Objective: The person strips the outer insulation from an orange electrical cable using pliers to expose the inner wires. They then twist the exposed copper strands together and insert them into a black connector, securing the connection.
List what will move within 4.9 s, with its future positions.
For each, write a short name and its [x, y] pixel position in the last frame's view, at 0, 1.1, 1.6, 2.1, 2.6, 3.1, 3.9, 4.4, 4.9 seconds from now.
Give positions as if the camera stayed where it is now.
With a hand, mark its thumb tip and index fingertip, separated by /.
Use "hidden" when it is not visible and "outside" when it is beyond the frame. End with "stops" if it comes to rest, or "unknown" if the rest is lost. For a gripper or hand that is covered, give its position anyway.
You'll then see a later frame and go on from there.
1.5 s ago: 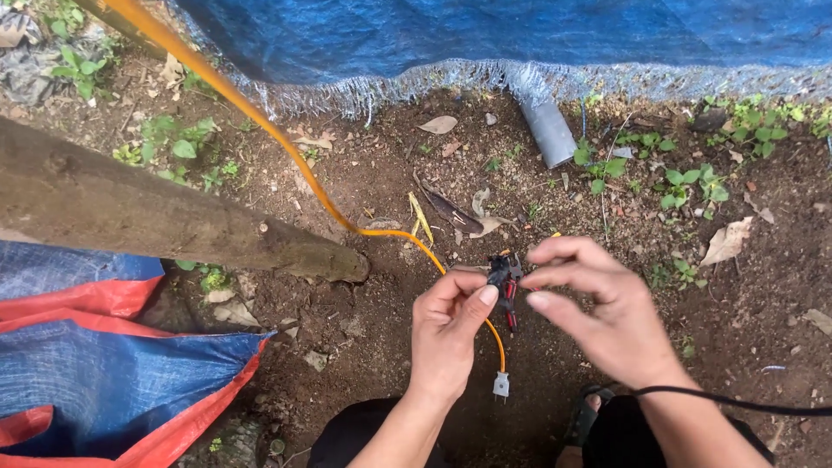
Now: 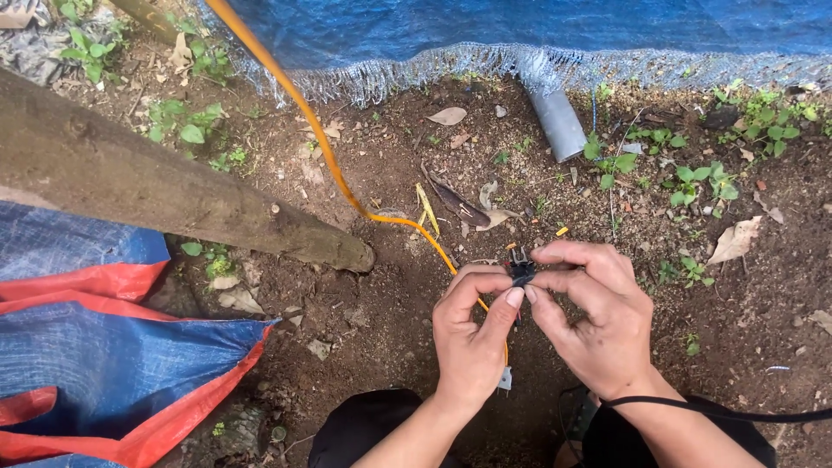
black electrical tape strip: [521, 276] [492, 263] [515, 268] [521, 278] [526, 296] [512, 266] [510, 271] [504, 274] [500, 276]
left hand: [521, 296]/[518, 291] [488, 279]/[487, 266] [510, 292]/[509, 285] [510, 295]/[517, 291] [510, 306]/[518, 304] [505, 284]/[507, 272] [511, 290]/[504, 288] [504, 287]/[502, 284] [487, 275]/[484, 271]
right hand: [533, 295]/[534, 286] [519, 291]/[507, 277] [526, 286]/[517, 275] [531, 290]/[528, 305] [536, 306]/[528, 320] [524, 294]/[515, 280] [525, 296]/[523, 290] [519, 296]/[518, 294] [515, 289]/[512, 294]

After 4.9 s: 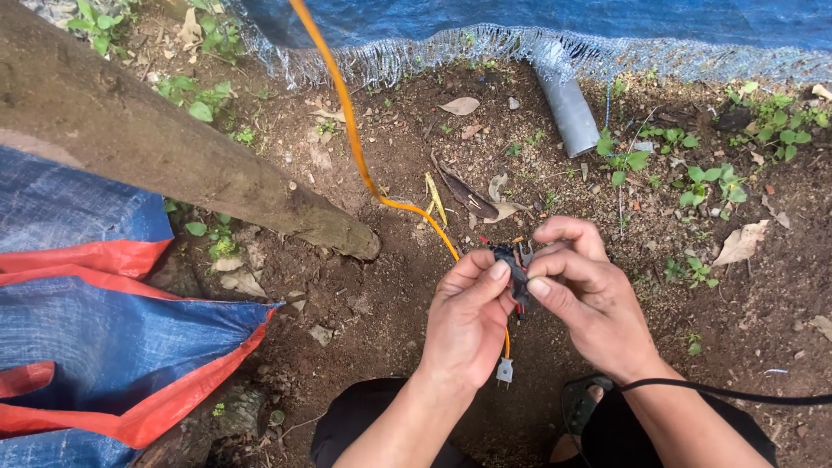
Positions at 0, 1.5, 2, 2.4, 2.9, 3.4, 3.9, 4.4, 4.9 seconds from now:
black electrical tape strip: [515, 273] [538, 269] [545, 283] [549, 293] [534, 274] [528, 267] [534, 270] [541, 284] [515, 268]
left hand: [501, 271]/[499, 267] [532, 288]/[532, 277] [537, 298]/[537, 297] [533, 305]/[540, 299] [525, 285]/[527, 272] [513, 280]/[514, 275] [523, 278]/[525, 273] [527, 294]/[532, 290] [507, 274]/[511, 274]
right hand: [529, 287]/[525, 291] [542, 281]/[545, 269] [556, 277]/[546, 282] [567, 266]/[562, 271] [545, 280]/[538, 279] [546, 281]/[544, 271] [546, 279]/[540, 267] [552, 273]/[555, 271] [591, 255]/[563, 255]

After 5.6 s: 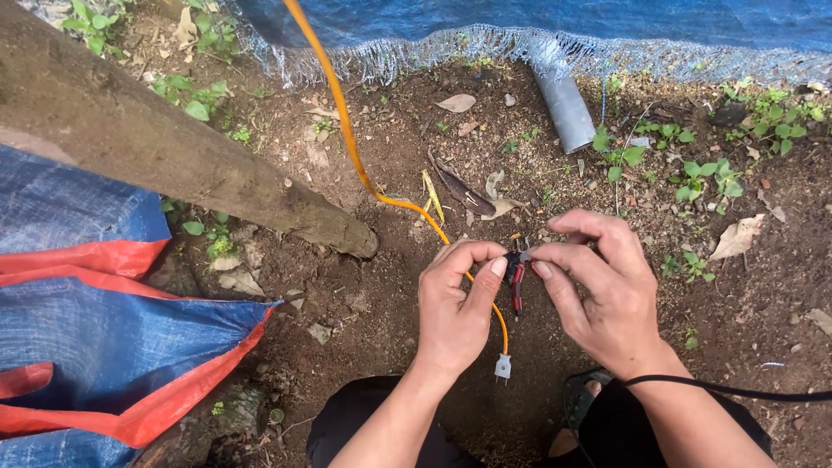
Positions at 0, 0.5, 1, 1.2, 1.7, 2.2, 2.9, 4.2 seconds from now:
black electrical tape strip: [514, 260] [512, 260] [519, 262] [522, 266] [529, 272] [526, 270] [521, 265] [525, 281]
left hand: [502, 269]/[505, 262] [497, 261]/[508, 261] [509, 266]/[516, 263] [510, 267]/[521, 264] [518, 270]/[524, 276] [514, 267]/[524, 270] [509, 266]/[518, 266] [522, 296]/[519, 303]
right hand: [542, 264]/[537, 253] [544, 258]/[534, 242] [535, 264]/[530, 270] [536, 261]/[531, 270] [535, 261]/[537, 271] [540, 255]/[539, 264] [534, 263]/[530, 265] [643, 213]/[650, 217]

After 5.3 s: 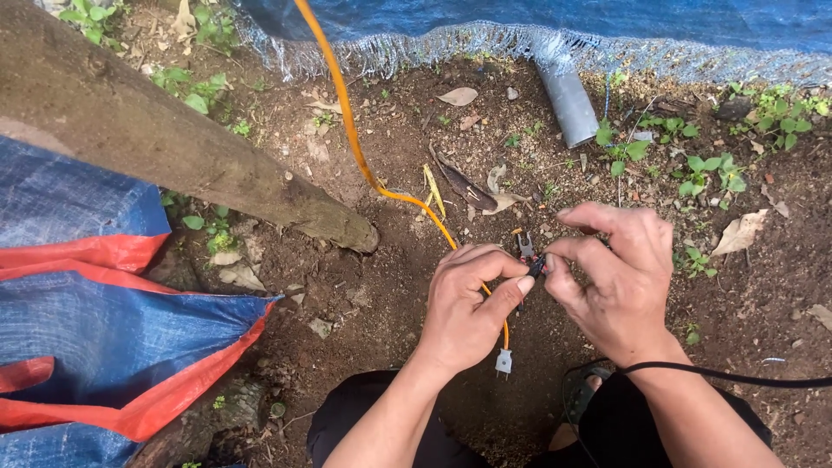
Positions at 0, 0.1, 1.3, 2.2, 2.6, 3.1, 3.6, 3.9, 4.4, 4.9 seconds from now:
black electrical tape strip: [537, 268] [534, 270] [520, 276] [524, 261] [525, 257] [539, 267] [520, 252] [534, 249] [587, 218] [546, 220]
left hand: [531, 289]/[525, 287] [525, 287]/[521, 289] [508, 287]/[512, 288] [510, 277]/[518, 269] [516, 275]/[525, 258] [518, 285]/[539, 273] [514, 265]/[522, 255] [530, 269]/[535, 267] [433, 206]/[440, 193] [245, 107]/[211, 52]
right hand: [552, 253]/[554, 254] [554, 260]/[549, 260] [528, 262]/[531, 259] [539, 277]/[540, 254] [537, 260]/[543, 246] [548, 278]/[556, 283] [564, 238]/[556, 236] [539, 262]/[533, 252] [599, 225]/[605, 215] [555, 225]/[548, 217]

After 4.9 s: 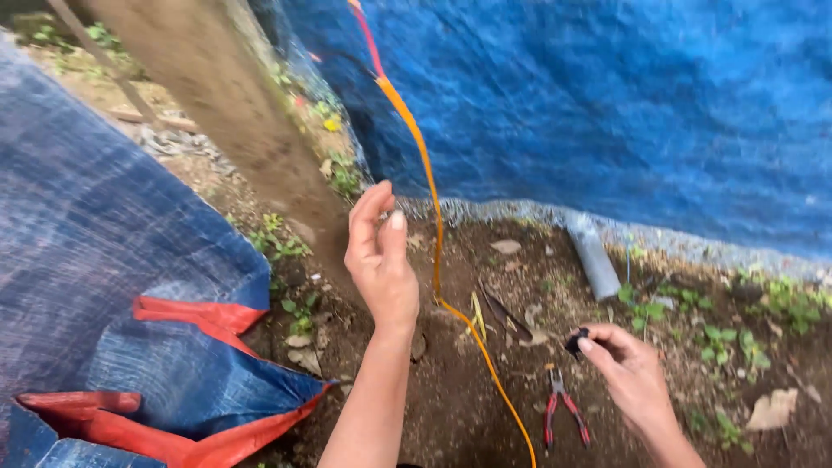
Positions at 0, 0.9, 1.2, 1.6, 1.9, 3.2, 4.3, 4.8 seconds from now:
black electrical tape strip: [576, 342] [504, 196] [455, 160] [429, 153] [422, 151] [391, 171] [398, 182] [376, 155]
orange electrical cable with white plug: [438, 234] [400, 146] [399, 149] [416, 132] [422, 129] [389, 144] [403, 150] [388, 115]
left hand: [399, 222]/[390, 192] [392, 166]/[392, 143] [381, 176]/[357, 125] [395, 167]/[389, 133] [395, 167]/[393, 145] [385, 169]/[391, 152] [402, 171]/[409, 153] [392, 175]/[388, 149]
right hand: [584, 347]/[577, 339] [509, 188]/[502, 176] [438, 142]/[429, 125] [435, 145]/[429, 137] [448, 141]/[447, 133] [402, 140]/[373, 131] [403, 133]/[417, 133] [389, 135]/outside

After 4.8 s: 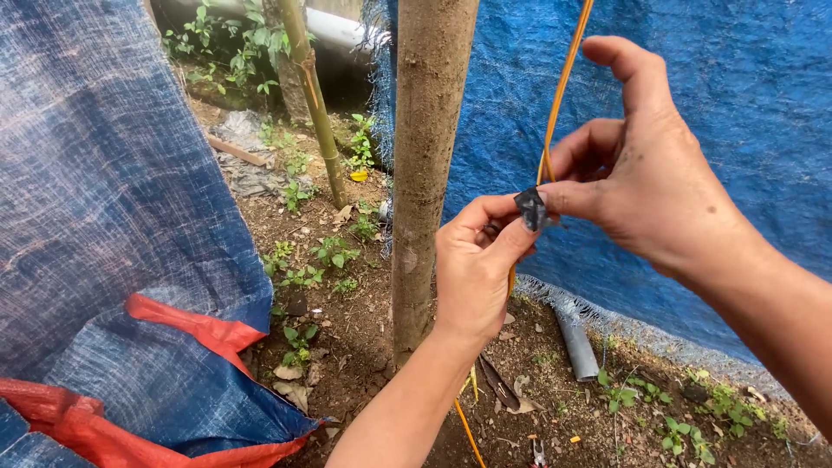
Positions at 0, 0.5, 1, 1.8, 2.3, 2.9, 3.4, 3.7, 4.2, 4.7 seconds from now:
black electrical tape strip: [530, 208] [518, 179] [525, 177] [544, 187] [538, 202] [541, 209] [549, 232] [526, 231] [523, 215] [513, 209]
orange electrical cable with white plug: [542, 182] [555, 165] [562, 167] [533, 196] [536, 195] [539, 198] [540, 213] [537, 200] [546, 201] [519, 199]
left hand: [537, 225]/[533, 206] [533, 213]/[531, 214] [544, 229]/[525, 208] [527, 213]/[528, 202] [524, 210]/[532, 203] [531, 211]/[534, 197] [530, 233]/[533, 206] [525, 225]/[528, 209] [538, 232]/[534, 230] [519, 228]/[507, 210]
right hand: [549, 197]/[586, 48] [544, 181]/[549, 188] [549, 183]/[564, 192] [560, 191]/[536, 167] [555, 210]/[551, 206] [554, 224]/[551, 211] [542, 237]/[549, 229] [564, 246]/[548, 227] [541, 212]/[545, 218] [544, 217]/[529, 202]

